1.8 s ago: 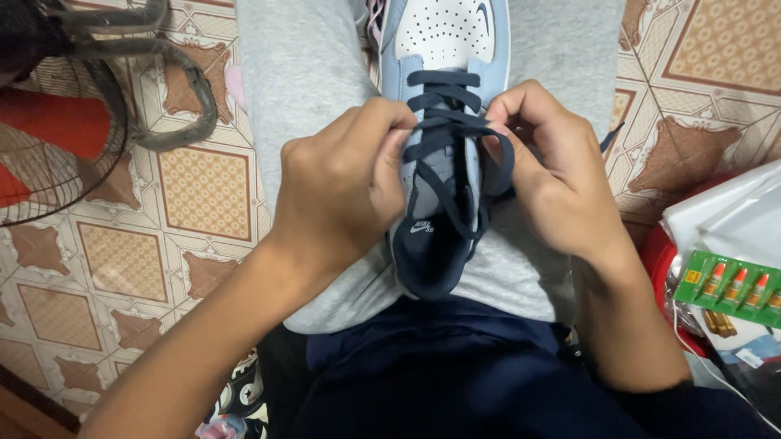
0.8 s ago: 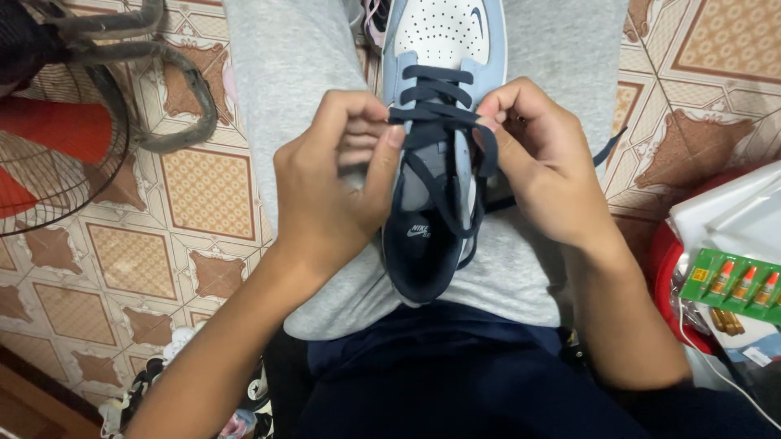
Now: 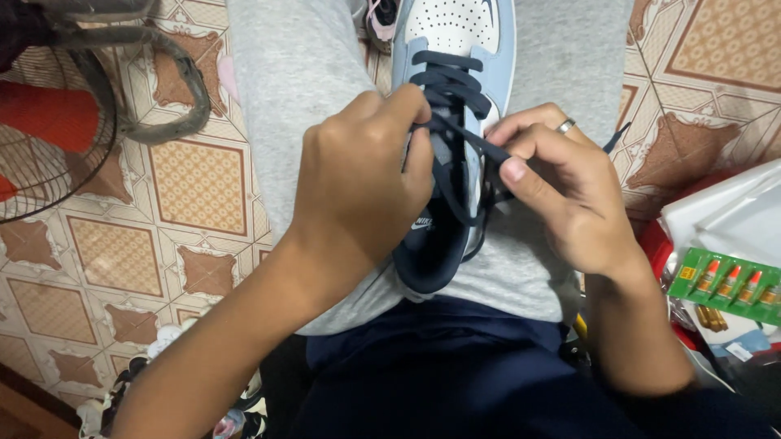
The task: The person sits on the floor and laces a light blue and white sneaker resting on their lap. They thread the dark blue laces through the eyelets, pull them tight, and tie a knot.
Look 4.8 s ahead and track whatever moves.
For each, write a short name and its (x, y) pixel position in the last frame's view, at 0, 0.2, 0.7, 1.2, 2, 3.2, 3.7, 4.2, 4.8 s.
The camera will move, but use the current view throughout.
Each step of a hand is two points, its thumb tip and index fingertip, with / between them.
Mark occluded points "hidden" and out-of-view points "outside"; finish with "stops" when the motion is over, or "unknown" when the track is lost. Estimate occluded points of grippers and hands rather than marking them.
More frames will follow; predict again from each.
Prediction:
light blue and white sneaker: (447, 124) (448, 124) (451, 126) (446, 122) (442, 116) (451, 104) (441, 100) (446, 114) (436, 113)
dark blue shoelace: (451, 117) (451, 119) (453, 121) (444, 117) (443, 108) (446, 85) (434, 83) (446, 96) (427, 78)
left hand: (411, 127)/(418, 122) (415, 128)/(419, 132) (415, 139)/(407, 149) (394, 138)/(375, 149) (384, 128)/(365, 133) (414, 154)/(364, 78) (401, 146)/(353, 92) (389, 131)/(357, 91) (379, 123)/(367, 78)
right hand: (502, 169)/(507, 186) (511, 168)/(510, 185) (532, 155)/(527, 175) (538, 148)/(532, 171) (580, 133)/(572, 148) (431, 161)/(440, 138) (448, 145)/(463, 142) (467, 159)/(466, 169) (480, 115)/(486, 62)

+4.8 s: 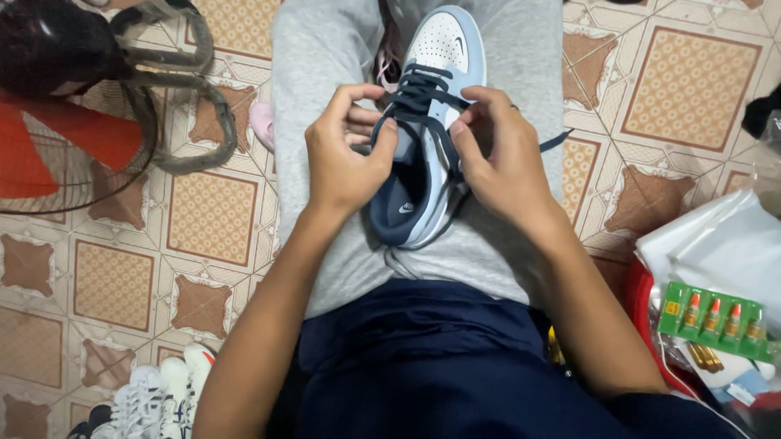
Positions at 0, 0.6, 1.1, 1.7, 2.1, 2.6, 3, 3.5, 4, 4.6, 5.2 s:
light blue and white sneaker: (428, 124) (434, 132) (428, 141) (433, 133) (414, 134) (378, 121) (378, 109) (380, 121) (376, 108) (375, 111) (376, 119)
dark blue shoelace: (422, 100) (449, 113) (479, 120) (478, 119) (425, 141) (382, 149) (365, 120) (366, 113) (385, 102) (378, 101) (376, 106)
left hand: (389, 129)/(383, 97) (430, 111)/(438, 103) (465, 109)/(445, 126) (442, 97)/(415, 137) (340, 156)/(334, 172) (246, 219)/(228, 227) (234, 209)/(222, 201) (298, 131)/(272, 106) (377, 102)/(380, 87) (385, 106)/(381, 108) (392, 121)/(382, 123)
right hand: (458, 128)/(461, 93) (484, 101)/(485, 127) (534, 136)/(522, 106) (577, 125)/(576, 123) (569, 130)/(559, 111) (489, 108)/(483, 89) (427, 108)/(426, 104) (418, 107)/(417, 100) (408, 113)/(407, 106) (404, 117)/(406, 111) (405, 122)/(405, 116)

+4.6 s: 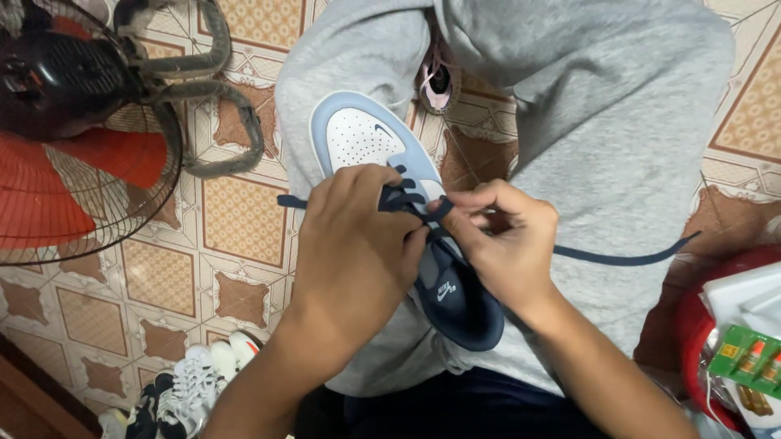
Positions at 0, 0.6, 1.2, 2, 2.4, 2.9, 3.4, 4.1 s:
light blue and white sneaker: (409, 219) (409, 218) (412, 220) (416, 217) (424, 212) (423, 214) (450, 195) (454, 206)
dark blue shoelace: (412, 205) (410, 199) (410, 193) (418, 186) (438, 175) (453, 175) (470, 178) (449, 202)
left hand: (423, 231)/(417, 227) (432, 233)/(418, 232) (438, 229)/(431, 210) (445, 215)/(436, 199) (440, 193)/(435, 193) (434, 170)/(422, 163) (467, 207)/(466, 199) (483, 224)/(472, 229)
right hand: (447, 214)/(450, 211) (448, 211)/(447, 208) (453, 206)/(451, 208) (455, 201)/(452, 208) (454, 211)/(455, 184) (464, 213)/(470, 190) (484, 244)/(496, 200) (514, 252)/(505, 230)

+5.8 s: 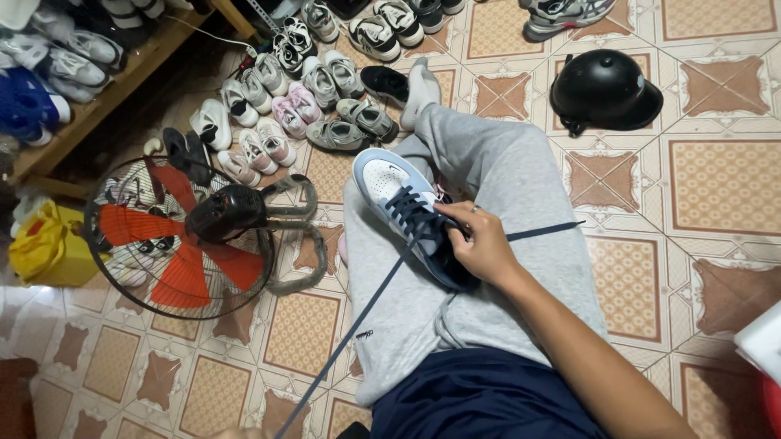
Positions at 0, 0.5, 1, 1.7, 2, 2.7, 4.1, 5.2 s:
light blue and white sneaker: (415, 219) (414, 219) (422, 211) (413, 209) (410, 210) (408, 206) stops
dark blue shoelace: (412, 227) (412, 225) (421, 210) (414, 211) (412, 214) (417, 214) (412, 211) (407, 219)
right hand: (451, 230)/(434, 211) (452, 229)/(436, 207) (456, 225)/(448, 210) (453, 241)/(461, 238) (465, 253)/(465, 240) (496, 251)/(509, 258) (427, 251)/(421, 249) (425, 265)/(427, 282)

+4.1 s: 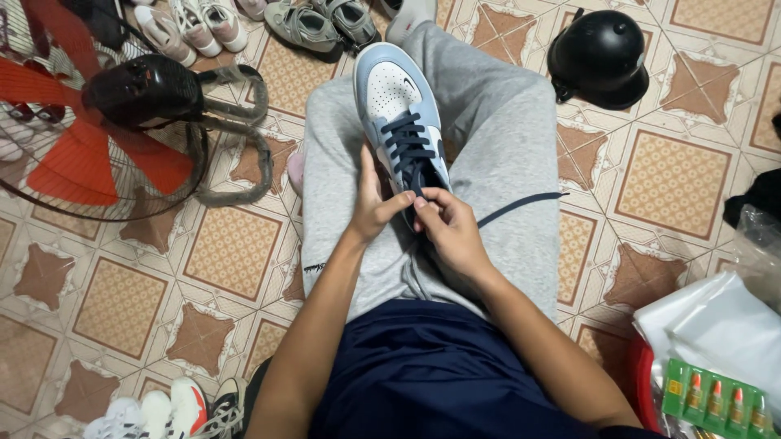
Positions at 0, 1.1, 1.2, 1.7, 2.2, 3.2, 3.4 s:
light blue and white sneaker: (404, 140) (404, 141) (405, 142) (406, 143) (407, 141) (424, 141) (447, 138)
dark blue shoelace: (410, 151) (410, 161) (411, 162) (412, 160) (413, 160) (434, 155) (450, 149)
left hand: (421, 198)/(372, 130) (413, 177)/(370, 133) (399, 172)/(369, 133) (385, 169)/(365, 135) (387, 162)/(369, 133) (338, 132)/(385, 138) (310, 113)/(346, 119)
right hand: (418, 201)/(410, 196) (427, 221)/(423, 240) (423, 226)/(425, 235) (441, 218)/(436, 204) (459, 230)/(452, 200) (629, 237)/(613, 255) (595, 278)/(582, 290)

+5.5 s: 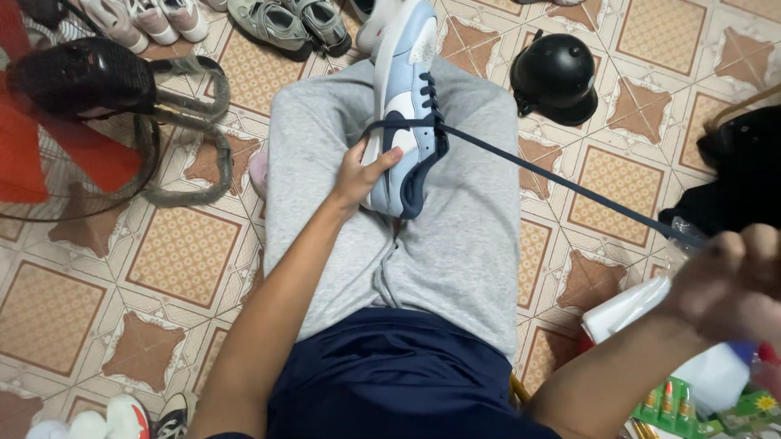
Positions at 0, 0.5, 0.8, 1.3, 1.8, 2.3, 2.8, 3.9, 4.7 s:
light blue and white sneaker: (406, 112) (414, 110) (429, 122) (434, 125) (435, 127) (439, 126) (435, 126) (431, 126) (428, 133)
dark blue shoelace: (445, 129) (446, 136) (451, 146) (452, 151) (452, 152) (449, 153) (446, 153) stops
left hand: (407, 154)/(395, 145) (418, 164)/(395, 143) (424, 172)/(400, 127) (427, 175)/(402, 128) (429, 177)/(402, 126) (428, 180)/(402, 126) (427, 180)/(403, 125) (426, 176)/(402, 128) (425, 174)/(405, 142)
right hand: outside (525, 182)/(540, 162) (469, 162)/(476, 157) (464, 164)/(472, 162) (463, 167)/(474, 165) (461, 160)/(465, 152) (457, 163)/(463, 145) (452, 160)/(464, 141) (455, 167)/(463, 134)

